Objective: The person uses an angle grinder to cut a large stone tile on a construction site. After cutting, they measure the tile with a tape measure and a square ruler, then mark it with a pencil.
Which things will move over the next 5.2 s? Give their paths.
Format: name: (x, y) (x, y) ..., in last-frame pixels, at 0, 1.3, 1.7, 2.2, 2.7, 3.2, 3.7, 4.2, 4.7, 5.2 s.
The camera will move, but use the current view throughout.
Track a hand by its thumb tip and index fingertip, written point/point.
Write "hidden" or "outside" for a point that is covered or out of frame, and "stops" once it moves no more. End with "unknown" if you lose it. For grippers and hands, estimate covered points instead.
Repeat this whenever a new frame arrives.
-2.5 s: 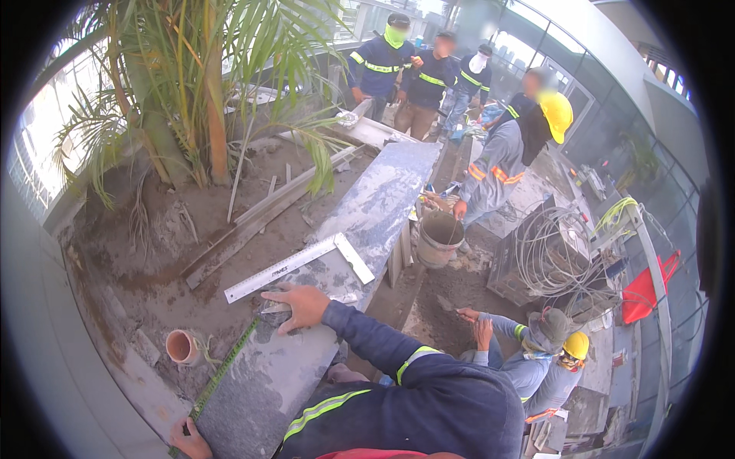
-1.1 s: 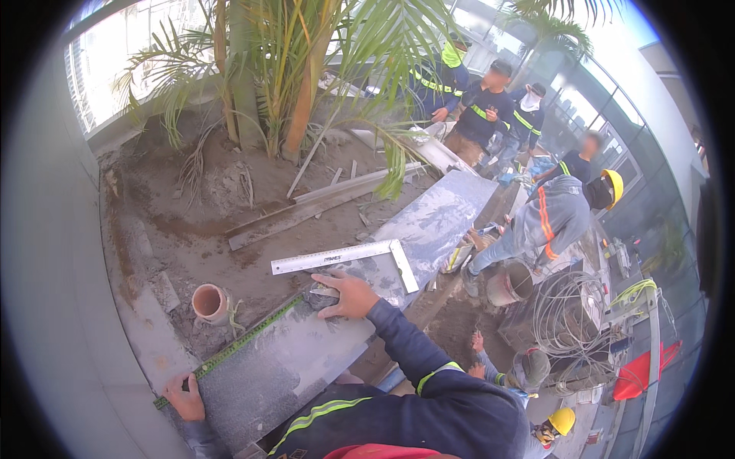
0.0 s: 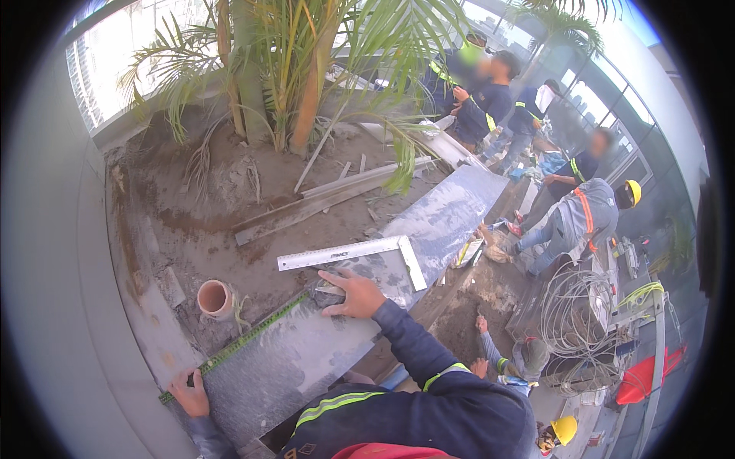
tape measure with green blade: (326, 291) (292, 308) (229, 348) (220, 356) (221, 354) (232, 348) (220, 361) (224, 357) stops
long white pointed marking stick: (331, 290) (302, 295) (248, 329) (236, 352) (222, 346) (209, 341) (219, 342) (219, 341) (224, 341) (232, 344)
left hand: (196, 374)/(192, 372) (201, 369)/(200, 369) (201, 369)/(200, 368) (202, 368)/(201, 367) (202, 367)/(202, 365) (204, 372)/(202, 367) (205, 373)/(202, 368) (213, 362)/(212, 364) stops
right hand: (326, 313)/(321, 271) (292, 308)/(290, 283) (253, 332)/(240, 321) (246, 351)/(231, 347) (235, 342)/(220, 342) (213, 343)/(212, 338) (223, 350)/(223, 341) (223, 349)/(219, 335) (229, 349)/(223, 336) (237, 352)/(236, 341)

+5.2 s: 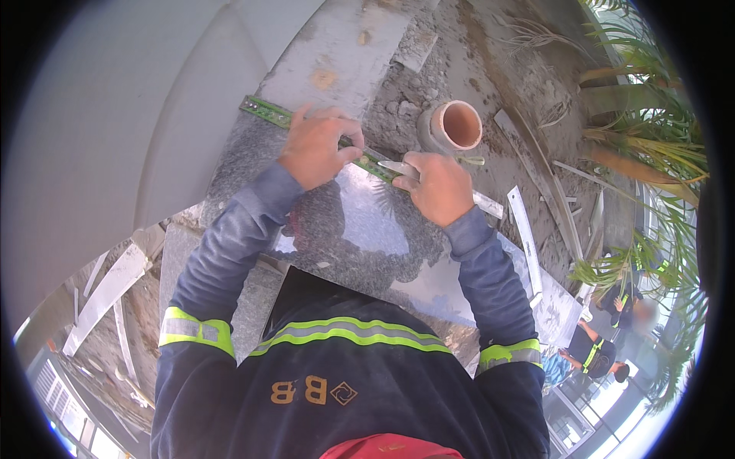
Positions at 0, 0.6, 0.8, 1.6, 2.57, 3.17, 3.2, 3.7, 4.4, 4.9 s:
tape measure with green blade: (377, 168) (472, 265) (475, 263) (476, 263) (480, 262) (480, 267) (480, 267) stops
long white pointed marking stick: (404, 170) (502, 183) (501, 162) (496, 137) (477, 94) (503, 108) (502, 110) (483, 122) (481, 117) (528, 118)
right hand: (397, 181)/(411, 174) (401, 163)/(411, 150) (410, 161)/(405, 155) (404, 158)/(410, 153) (393, 154)/(404, 145) (421, 138)/(425, 135) (421, 140)/(423, 137) (404, 151)/(407, 152) (401, 154)/(408, 151) (415, 113)/(419, 106)

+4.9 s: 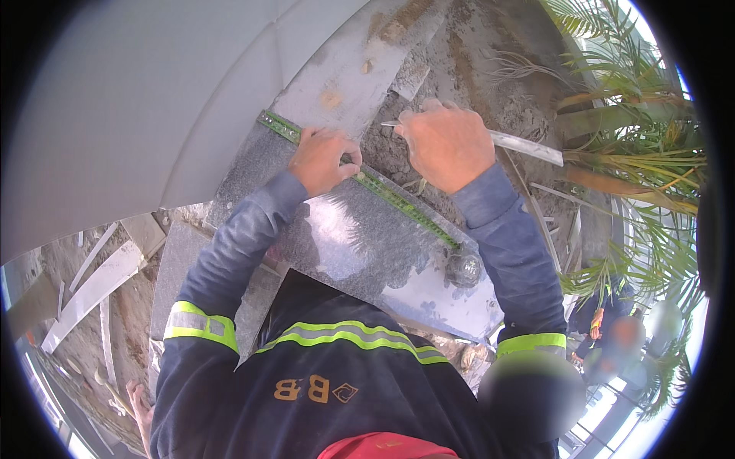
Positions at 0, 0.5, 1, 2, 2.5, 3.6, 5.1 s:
tape measure with green blade: (463, 269) (464, 265) (443, 282) (438, 280) stops
metal L-shaped square ruler: (501, 327) (501, 327) (501, 327) (502, 250) (503, 247) (497, 258) (359, 225)
long white pointed marking stick: (505, 141) (518, 301) hidden hidden hidden hidden hidden
left hand: (354, 171)/(351, 167) (350, 166)/(346, 163) (400, 260)/(408, 252) (438, 261)/(431, 252) (438, 269)/(432, 257) (403, 264)/(402, 253) (307, 258)/(299, 236)
right hand: (411, 136)/(414, 130) (446, 280)/(476, 240) (423, 300)/(452, 257) (517, 279)/(534, 264) (514, 292)/(529, 283) (499, 320)/(507, 318) (461, 247)/(477, 230)

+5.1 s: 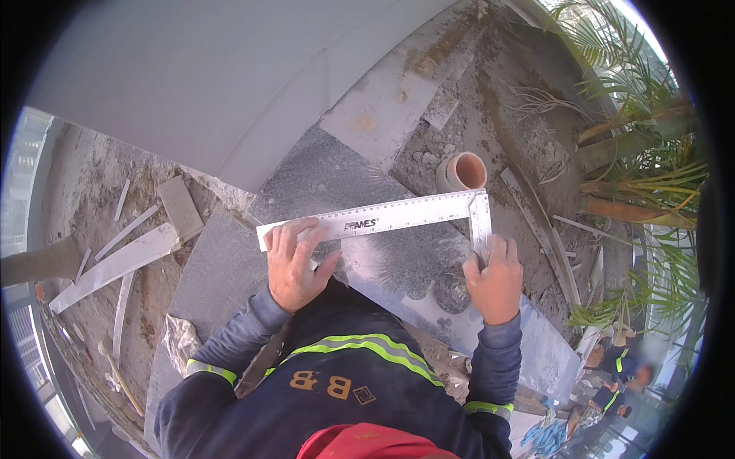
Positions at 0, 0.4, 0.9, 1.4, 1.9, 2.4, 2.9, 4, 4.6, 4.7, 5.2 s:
metal L-shaped square ruler: (385, 218) (516, 168) (278, 243) (311, 217) (318, 210) (329, 209) (331, 213) stops
long white pointed marking stick: hidden hidden hidden (474, 213) (462, 204) (451, 217) (429, 205) (425, 209) (432, 208) (432, 208) (437, 204)
left hand: (334, 255)/(330, 229) (447, 214)/(456, 166) (378, 266)/(368, 240) (233, 263)/(241, 252) (266, 249)/(244, 229) (261, 248)/(238, 217) (258, 252)/(239, 215) (261, 246)/(244, 215) (257, 249)/(241, 217) (257, 249)/(242, 217) (265, 247)/(244, 237)
right hand: (479, 261)/(494, 244) (658, 332)/(696, 282) (394, 285)/(376, 235) (403, 215)/(376, 185) (401, 221)/(395, 195) (436, 224)/(447, 195) (419, 211)/(416, 187) (418, 214)/(412, 190) (418, 214)/(416, 188) (418, 214)/(416, 188) (423, 210)/(420, 189)

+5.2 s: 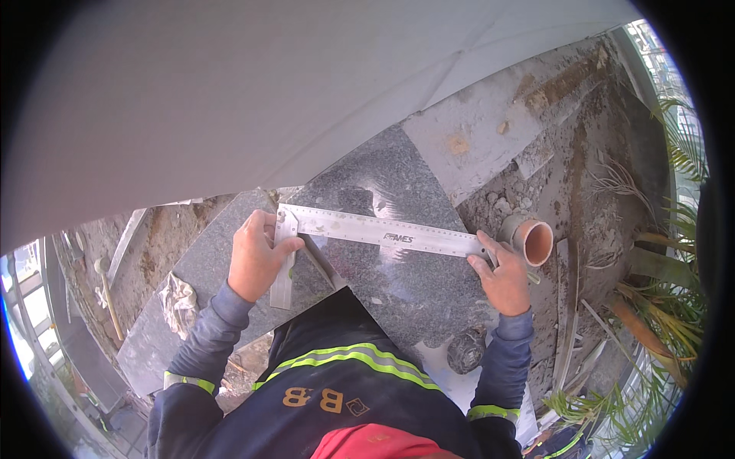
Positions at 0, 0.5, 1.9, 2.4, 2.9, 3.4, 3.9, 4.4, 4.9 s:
left hand: (296, 242)/(275, 224) (303, 242)/(279, 225) (290, 237)/(272, 210) (288, 238)/(272, 199) (288, 238)/(270, 202) (294, 236)/(279, 199) (297, 233)/(282, 202) (290, 232)/(279, 202) (289, 233)/(276, 203)

